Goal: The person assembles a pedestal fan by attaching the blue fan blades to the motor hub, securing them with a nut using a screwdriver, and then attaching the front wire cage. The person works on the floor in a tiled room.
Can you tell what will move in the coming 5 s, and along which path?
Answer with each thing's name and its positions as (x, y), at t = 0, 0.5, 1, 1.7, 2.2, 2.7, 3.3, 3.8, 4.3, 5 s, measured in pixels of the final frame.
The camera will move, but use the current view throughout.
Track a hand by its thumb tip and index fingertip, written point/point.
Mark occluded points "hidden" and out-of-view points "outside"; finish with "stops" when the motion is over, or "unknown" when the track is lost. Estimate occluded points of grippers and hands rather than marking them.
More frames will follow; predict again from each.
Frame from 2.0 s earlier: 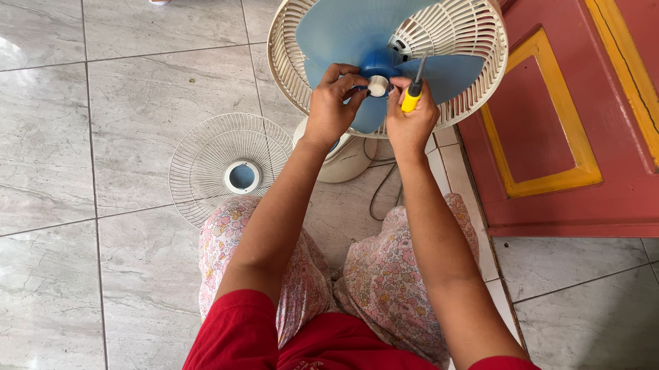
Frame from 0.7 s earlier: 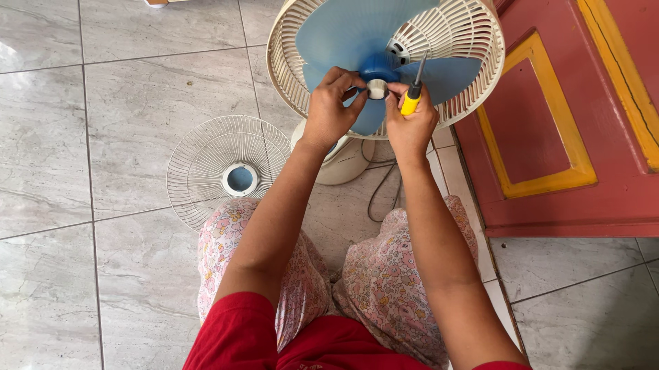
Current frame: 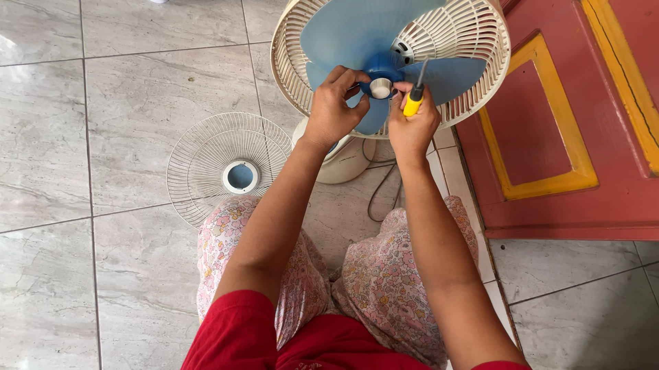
right hand: (396, 93)/(398, 87) (396, 95)/(402, 101) (398, 93)/(407, 102) stops

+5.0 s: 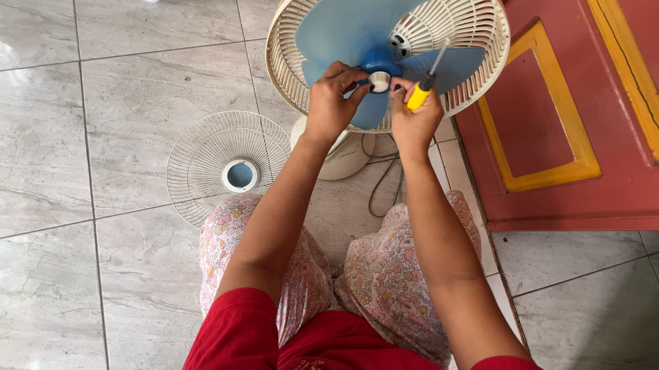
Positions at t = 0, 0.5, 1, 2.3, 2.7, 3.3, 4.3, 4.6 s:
yellow-handled screwdriver: (424, 86) (422, 90) (425, 87) (425, 88) (422, 89) (422, 96) (419, 100) (417, 100)
left hand: (368, 87)/(367, 75) (369, 87)/(368, 74) (373, 88)/(362, 62) (369, 89)/(370, 62) (370, 89)/(371, 63) (375, 90)/(375, 66) stops
right hand: (397, 87)/(407, 96) (396, 88)/(406, 97) (399, 89)/(407, 96) (398, 88)/(407, 98) (396, 90)/(406, 99) (398, 94)/(407, 103) (395, 100)/(405, 108) (395, 101)/(404, 108)

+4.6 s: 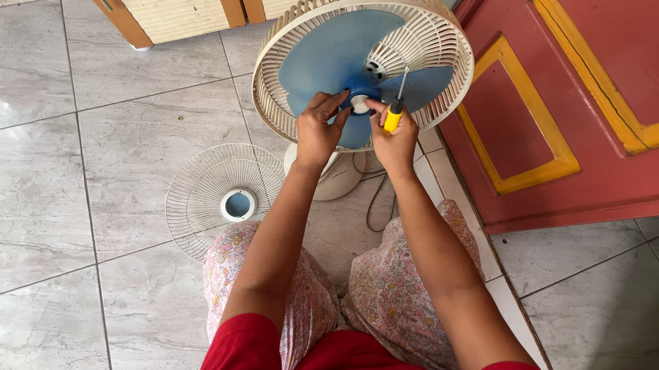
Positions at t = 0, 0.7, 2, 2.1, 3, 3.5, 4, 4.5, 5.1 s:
yellow-handled screwdriver: (394, 110) (395, 107) (373, 119) (376, 119) (370, 119) (365, 114) (372, 114) stops
left hand: (350, 111)/(348, 90) (325, 109)/(325, 94) (301, 94)/(293, 71) (301, 94)/(294, 73) (302, 94)/(289, 69) (302, 94)/(302, 88) (306, 96)/(305, 89) stops
right hand: (374, 114)/(383, 119) (368, 109)/(378, 109) (355, 120)/(371, 109) (357, 117)/(377, 110) (358, 117)/(369, 103) (352, 117)/(361, 101) (354, 115)/(366, 102) stops

